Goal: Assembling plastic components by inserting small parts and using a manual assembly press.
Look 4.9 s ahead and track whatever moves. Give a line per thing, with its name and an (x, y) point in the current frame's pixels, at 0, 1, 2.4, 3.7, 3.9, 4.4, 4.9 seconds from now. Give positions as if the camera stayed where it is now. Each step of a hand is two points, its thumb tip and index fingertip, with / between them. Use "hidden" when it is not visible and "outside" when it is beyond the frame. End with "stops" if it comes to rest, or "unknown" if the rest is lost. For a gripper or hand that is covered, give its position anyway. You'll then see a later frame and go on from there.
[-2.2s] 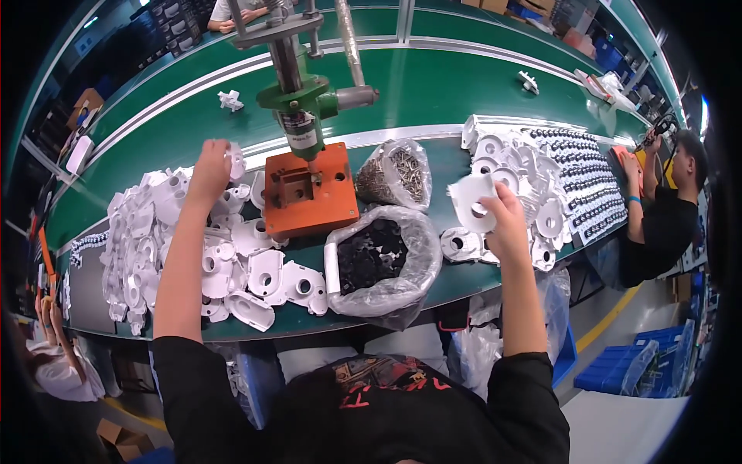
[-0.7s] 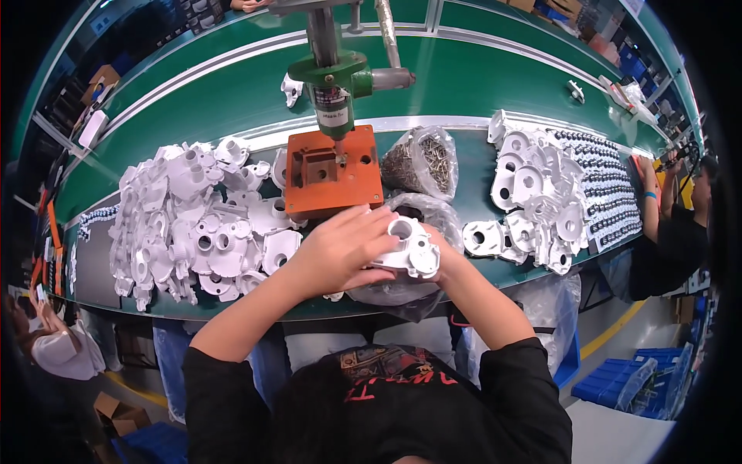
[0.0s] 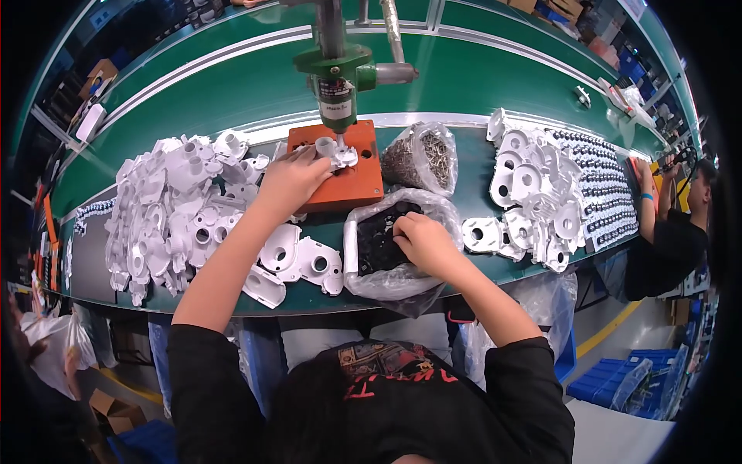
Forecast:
white plastic housing with tube: (333, 153) (328, 157) (324, 157) (319, 158) (313, 161) (326, 158) (320, 137)
metal press lever with red knob: (393, 29) (393, 29) (393, 29) (394, 30) (370, 121) (426, 65) (391, 30)
small black plastic cap: hidden (344, 154) (339, 156) (339, 156) (339, 156) (339, 156) (328, 164)
left hand: (323, 172)/(318, 165) (342, 202)/(323, 166) (344, 203)/(325, 164) (351, 199)/(332, 161) (344, 203)/(321, 159) (330, 171)/(310, 144) (322, 152)/(317, 121)
right hand: (396, 238)/(399, 231) (344, 147)/(348, 137) (345, 146)/(349, 142) outside (438, 167)/(456, 171) (490, 21)/(458, 55) (457, 59)/(439, 58)

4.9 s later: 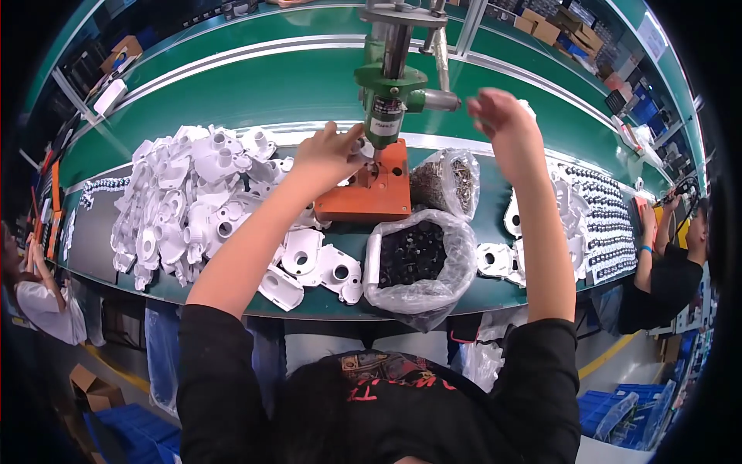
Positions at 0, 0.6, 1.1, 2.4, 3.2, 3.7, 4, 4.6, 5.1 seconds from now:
white plastic housing with tube: (358, 148) (345, 209) (372, 218) (346, 91) stops
white plastic cover plate: hidden (358, 217) (393, 231) hidden hidden hidden hidden hidden hidden
white plastic housing with tube: hidden hidden hidden (307, 153) (397, 241) (376, 175) (374, 166) (368, 169) (366, 168)
white plastic cover plate: (493, 259) (493, 259) (493, 259) (492, 220) (422, 242) hidden hidden hidden hidden
small black plastic cap: (367, 175) (355, 186) (379, 190) hidden hidden hidden hidden hidden hidden
small black plastic cap: hidden hidden hidden hidden hidden hidden hidden (431, 262) (381, 166)
left hand: (359, 163)/(356, 132) (344, 204)/(354, 178) (385, 214)/(371, 183) (308, 148)/(298, 150) (361, 197)/(405, 211) (355, 193)/(359, 187) (357, 179)/(360, 173) (370, 210)/(361, 180) (375, 216)/(364, 177)
right hand: (499, 96)/(483, 92) (470, 226)/(460, 222) (403, 239)/(393, 231) (498, 224)/(487, 203) (402, 279)/(425, 199) (423, 263)/(426, 247) (425, 278)/(427, 276) (433, 265)/(431, 258) (388, 167)/(390, 162)

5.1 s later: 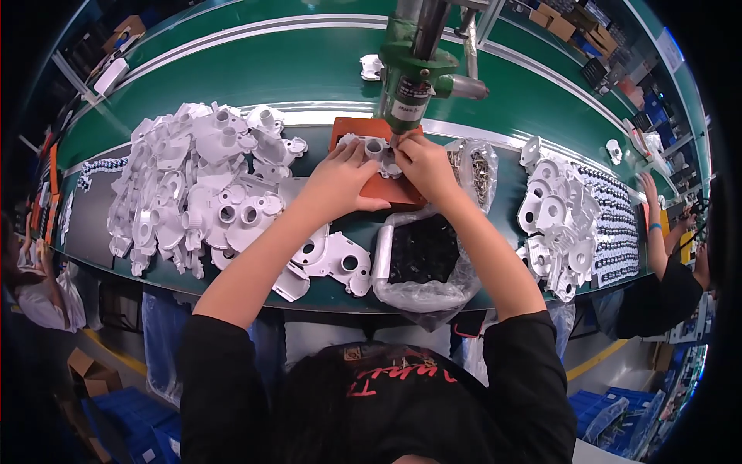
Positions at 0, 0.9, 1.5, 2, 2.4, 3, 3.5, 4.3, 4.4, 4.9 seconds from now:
white plastic housing with tube: (376, 153) (372, 152) (367, 151) (375, 155) (376, 154) (376, 152) (376, 153) (368, 155) (375, 155) (353, 129)
metal press lever with red knob: (471, 44) (471, 44) (471, 44) (471, 44) (471, 44) (471, 44) (471, 44) (482, 138) (484, 147) (470, 45)
small metal pin: hidden hidden hidden hidden (437, 151) (393, 144) (393, 149) hidden hidden hidden
left hand: (383, 205)/(373, 163) (379, 203)/(368, 164) (374, 202)/(367, 156) (379, 202)/(367, 163) (382, 203)/(372, 162) (382, 203)/(371, 159) (382, 203)/(373, 161) (378, 204)/(367, 158) (383, 201)/(366, 156) (356, 134)/(339, 114)
right hand: (399, 153)/(400, 148) (391, 166)/(396, 157) (389, 160)/(389, 150) (478, 179)/(481, 173) (445, 149)/(445, 140) (395, 146)/(397, 140) (396, 164)/(394, 148) (506, 150)/(501, 138) (441, 232)/(481, 234) (517, 81)/(510, 68)

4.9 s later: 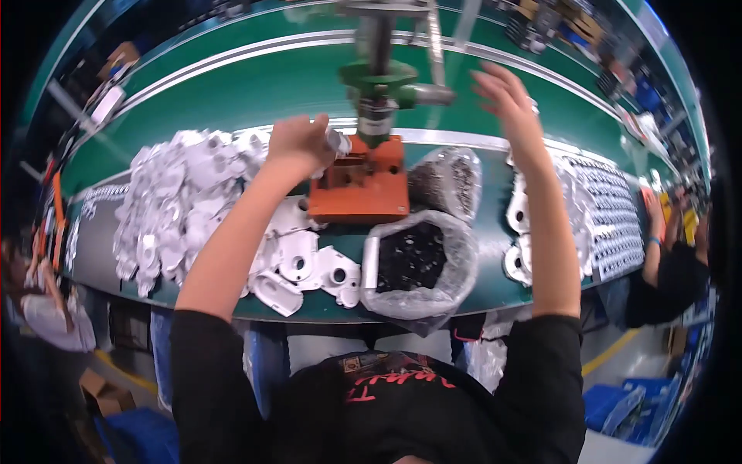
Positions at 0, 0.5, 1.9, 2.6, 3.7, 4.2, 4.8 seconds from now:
white plastic housing with tube: (333, 145) (422, 113) stops
white plastic housing with tube: hidden (248, 145) (376, 218) (366, 175) (352, 168) stops
white plastic cover plate: (518, 213) (518, 204) (392, 230) hidden hidden hidden hidden
left hand: (333, 150)/(317, 132) (262, 164)/(258, 154) (360, 201)/(378, 198) (347, 195)/(346, 185) (357, 211)/(342, 179) stops
right hand: (483, 78)/(477, 66) (528, 206)/(536, 189) (391, 204)/(379, 169) (426, 245)/(422, 227) (371, 158)/(379, 150) (456, 176)/(457, 170) (444, 162)/(439, 159)

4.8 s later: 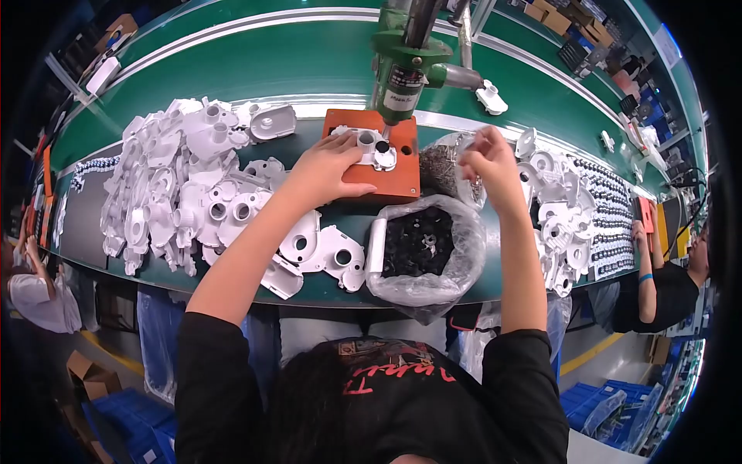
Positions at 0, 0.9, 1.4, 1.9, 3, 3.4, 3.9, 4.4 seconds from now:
white plastic housing with tube: (371, 146) (372, 147) (376, 147) (379, 149) (350, 133) (289, 77) (487, 82) (487, 82)
white plastic housing with tube: (272, 122) (272, 122) (272, 122) (272, 122) (272, 122) (272, 122) (298, 126) (386, 216)
white plastic cover plate: (520, 191) (520, 191) (520, 191) (520, 191) (520, 191) (514, 188) (534, 177) (409, 221)
metal press lever with red knob: (465, 37) (465, 37) (465, 37) (515, 98) (475, 40) (467, 40) stops
small metal pin: (467, 144) (387, 137) (389, 137) hidden hidden hidden hidden hidden
left hand: (369, 188)/(359, 152) (370, 188)/(359, 151) (371, 195)/(360, 154) (362, 199)/(349, 157) (354, 129)/(345, 107) (299, 89)/(285, 74) (283, 108)/(282, 105) (359, 198)/(388, 199)
right hand: (466, 150)/(460, 147) (389, 145)/(392, 137) (502, 65)/(493, 55) (497, 101)/(486, 96) outside (509, 179)/(519, 168) (543, 199)/(543, 193) (425, 232)/(412, 209)

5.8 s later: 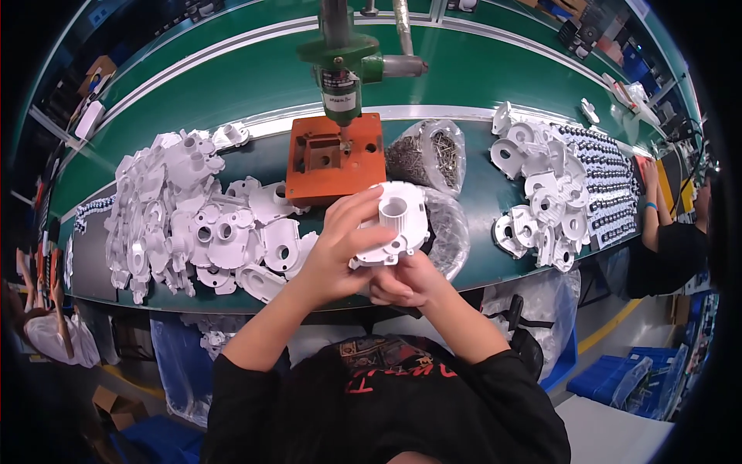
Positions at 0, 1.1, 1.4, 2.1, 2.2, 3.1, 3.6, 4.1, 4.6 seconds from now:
white plastic housing with tube: (394, 220) (333, 151) stops
small metal pin: hidden hidden hidden hidden hidden hidden (434, 125) (354, 137) (353, 138)
left hand: (377, 259)/(388, 227) (337, 183)/(331, 162) (343, 200)/(334, 162) stops
right hand: (390, 234)/(369, 263) (382, 232)/(376, 214) (373, 233)/(373, 222) (350, 144)/(353, 140) (348, 145)/(353, 138) (446, 159)/(448, 156) (439, 127)/(438, 124) (353, 141)/(357, 133) (354, 143)/(359, 136)

